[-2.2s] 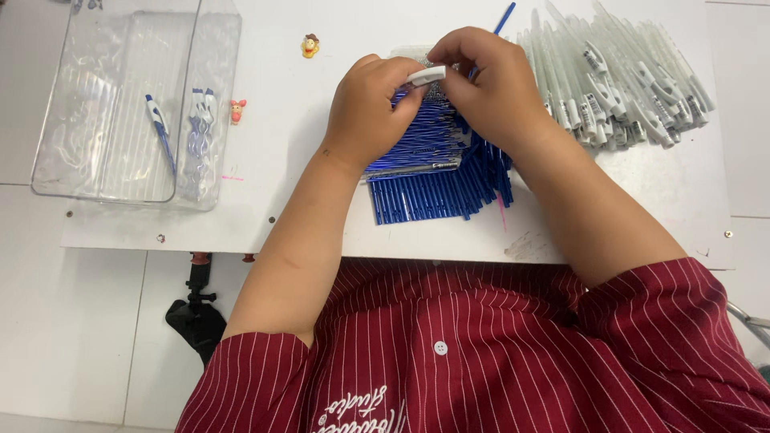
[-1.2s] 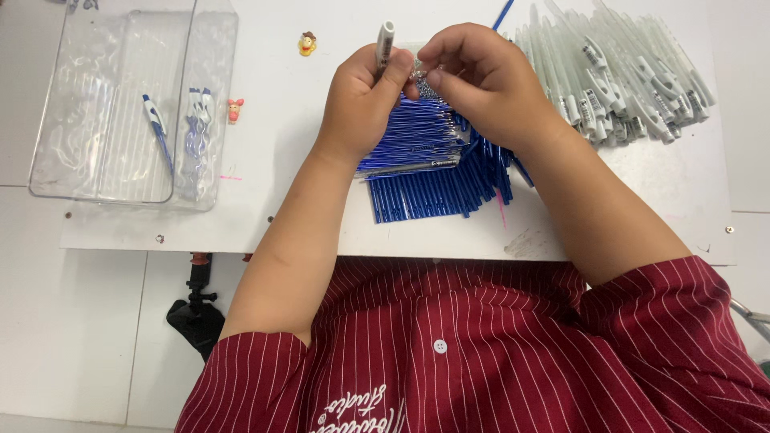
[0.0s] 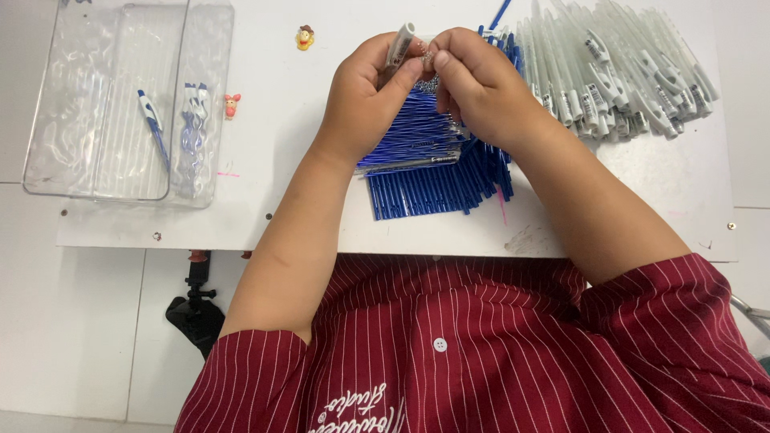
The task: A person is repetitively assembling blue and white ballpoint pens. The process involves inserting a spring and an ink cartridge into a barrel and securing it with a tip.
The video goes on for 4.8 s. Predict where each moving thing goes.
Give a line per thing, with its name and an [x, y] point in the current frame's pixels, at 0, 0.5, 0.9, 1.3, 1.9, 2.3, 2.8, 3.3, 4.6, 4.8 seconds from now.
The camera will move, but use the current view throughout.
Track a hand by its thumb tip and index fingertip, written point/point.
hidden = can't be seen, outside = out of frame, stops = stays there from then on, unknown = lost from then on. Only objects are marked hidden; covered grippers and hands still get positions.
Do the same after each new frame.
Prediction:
white and clear pen barrel: [396, 52] [393, 58] [396, 65] [400, 64] [399, 64] [394, 62] [390, 62] [392, 64] [373, 53] [363, 52]
left hand: [418, 61]/[423, 47] [407, 63]/[401, 61] [406, 68]/[400, 72] [407, 71]/[397, 79] [403, 73]/[395, 78] [399, 70]/[392, 77] [390, 70]/[385, 75] [393, 71]/[387, 77] [380, 58]/[376, 70] [377, 48]/[375, 62]
right hand: [438, 58]/[431, 71] [441, 85]/[442, 82] [441, 105]/[433, 100] [428, 145]/[424, 143] [429, 148]/[429, 143] [454, 64]/[455, 61] [472, 34]/[443, 25] [456, 26]/[451, 33] [397, 76]/[390, 80] [392, 63]/[386, 64]

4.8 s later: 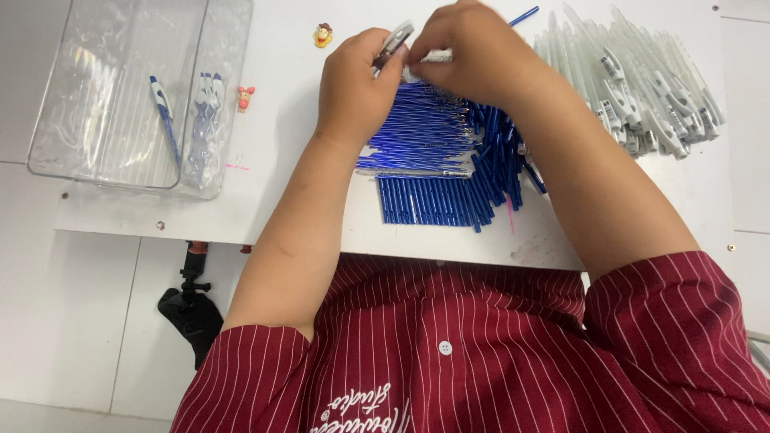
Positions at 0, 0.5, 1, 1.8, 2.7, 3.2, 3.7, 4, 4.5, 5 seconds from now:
white and clear pen barrel: [387, 51] [406, 57] [409, 61] [372, 35] [421, 65] [419, 62] [424, 65] [426, 65] [435, 75] [426, 69]
dark blue pen plunger tube: hidden hidden hidden hidden hidden hidden hidden [485, 84] [496, 33] [489, 14]
left hand: [402, 48]/[399, 62] [422, 59]/[418, 69] [428, 61]/[422, 73] [387, 30]/[376, 53] [442, 67]/[440, 70] [434, 64]/[429, 69] [433, 70]/[424, 74] [432, 71]/[424, 75] [453, 80]/[442, 85] [443, 73]/[434, 80]
right hand: [414, 64]/[407, 65] [450, 37]/[445, 46] [443, 41]/[429, 21] [415, 119]/[415, 120] [501, 10]/[492, 2] [499, 79]/[497, 61] [499, 83]/[482, 84] [495, 93]/[474, 92] [491, 38]/[494, 23] [495, 30]/[479, 7]

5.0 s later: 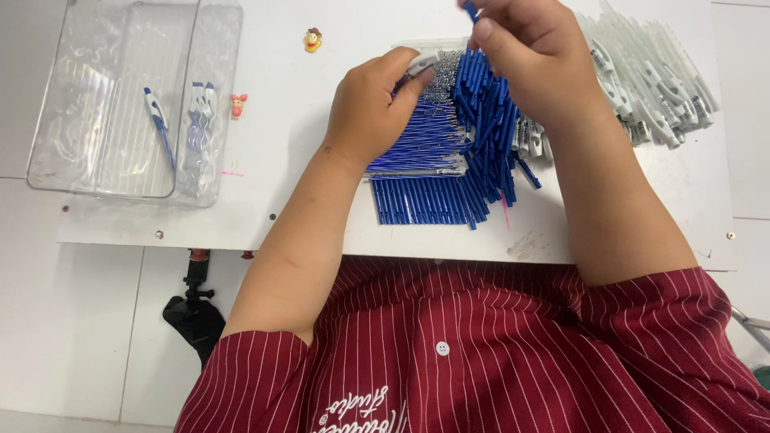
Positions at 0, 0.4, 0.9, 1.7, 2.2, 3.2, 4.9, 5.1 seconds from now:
white and clear pen barrel: [413, 70] [418, 73] [427, 85] [427, 63] [433, 64] [350, 32] [171, 123] [171, 123]
dark blue pen plunger tube: [472, 12] [448, 59] [462, 43] [484, 15] [471, 36] hidden hidden hidden
left hand: [430, 73]/[421, 80] [430, 77]/[413, 91] [429, 88]/[433, 70] [424, 75]/[428, 66] [427, 76]/[434, 73] [335, 53]/[326, 19] [314, 120]/[295, 90] [432, 175]/[421, 115]
right hand: [479, 28]/[462, 6] [458, 55]/[449, 52] [458, 72]/[431, 20] outside/[482, 19] [482, 28]/[466, 31] outside unknown

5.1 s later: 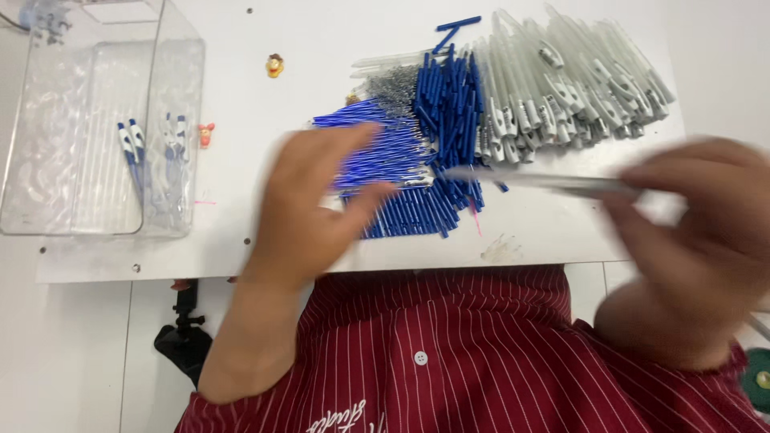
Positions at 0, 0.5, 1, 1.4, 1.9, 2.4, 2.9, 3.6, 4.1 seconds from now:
white and clear pen barrel: [547, 183] [329, 67] [360, 83] [375, 100] [358, 85] [347, 77] [360, 92] [361, 91] [371, 92]
left hand: [393, 189]/[375, 131] [321, 91]/[330, 47] [351, 104]/[364, 73] [368, 110]/[381, 89] [352, 96]/[363, 77] [339, 91]/[346, 73] [361, 101]/[369, 84] [358, 104]/[366, 86] [363, 107]/[371, 90]
right hand: [573, 241]/[618, 182] [407, 118]/[390, 109] [414, 105]/[405, 104] [428, 76]/[420, 75] [402, 98]/[400, 70] [376, 145]/[384, 146] [462, 45]/[469, 30] [433, 88]/[432, 78] [414, 113]/[424, 104]

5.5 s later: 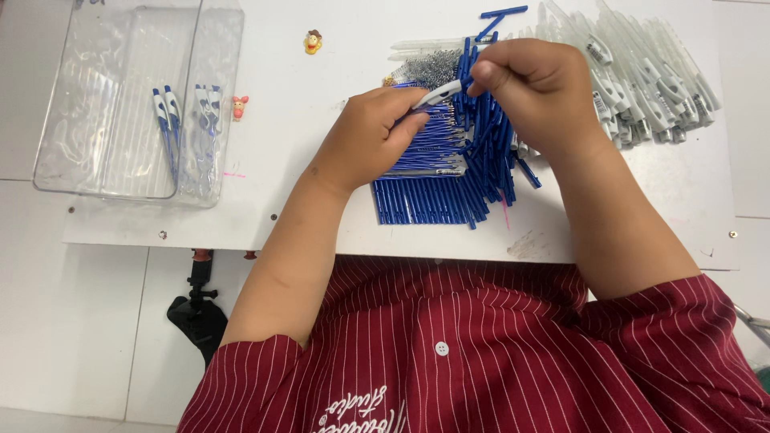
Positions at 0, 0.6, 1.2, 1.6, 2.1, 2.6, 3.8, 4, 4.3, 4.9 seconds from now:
white and clear pen barrel: [426, 100] [426, 99] [426, 97] [163, 72] [145, 119] hidden [190, 126] stops
white and clear pen barrel: hidden hidden hidden hidden hidden [598, 27] [392, 54] [402, 57] [428, 69] [399, 49]
left hand: [425, 116]/[433, 113] [427, 115]/[441, 101] [426, 111]/[431, 112] [178, 91]/[174, 66] [157, 121]/[147, 111] [176, 85]/[123, 31] [390, 66]/[394, 39] [403, 71]/[412, 38] [425, 84]/[442, 49] [406, 65]/[416, 29]
right hand: [478, 68]/[472, 82] [466, 73]/[465, 107] [470, 76]/[469, 86] [692, 27]/[686, 21] [596, 48]/[618, 51] [626, 39]/[632, 43] [429, 114]/[433, 111] [448, 85]/[445, 81] [466, 50]/[466, 42] [438, 77]/[440, 47]

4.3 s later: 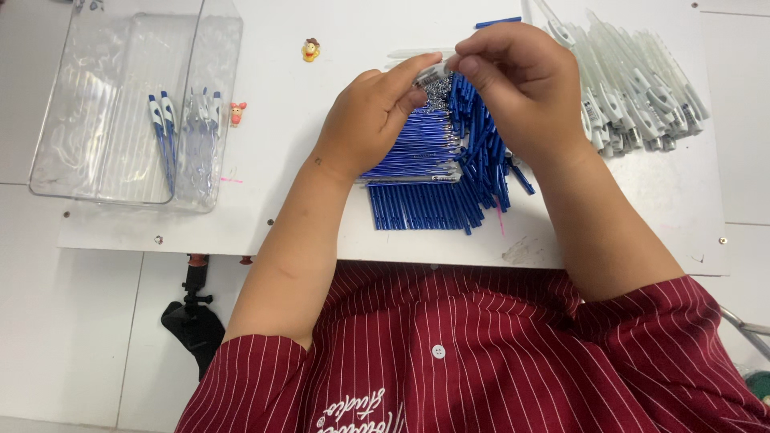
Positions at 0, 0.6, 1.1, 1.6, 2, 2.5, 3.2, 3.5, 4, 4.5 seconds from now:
white and clear pen barrel: [425, 77] [396, 57] [388, 54] [412, 69] [417, 76] [421, 77] [413, 74] [409, 68] [421, 82] [421, 83]
thin blue ink cartridge: hidden hidden hidden [518, 29] [512, 38] [491, 45] hidden hidden hidden hidden
left hand: [421, 92]/[438, 57] [404, 73]/[413, 37] [391, 67]/[396, 38] [412, 80]/[425, 53] [419, 87]/[432, 59] [420, 90]/[434, 61] [414, 88]/[422, 58] [413, 86]/[423, 50] [425, 97]/[431, 63] [428, 100]/[431, 72]
right hand: [462, 59]/[462, 51] [434, 84]/[436, 55] [409, 135]/[411, 136] [497, 38]/[495, 41] [492, 44]/[493, 42] [476, 55]/[475, 50] [476, 94]/[489, 105] [488, 54]/[489, 65] [512, 34]/[515, 20] [501, 30]/[495, 23]

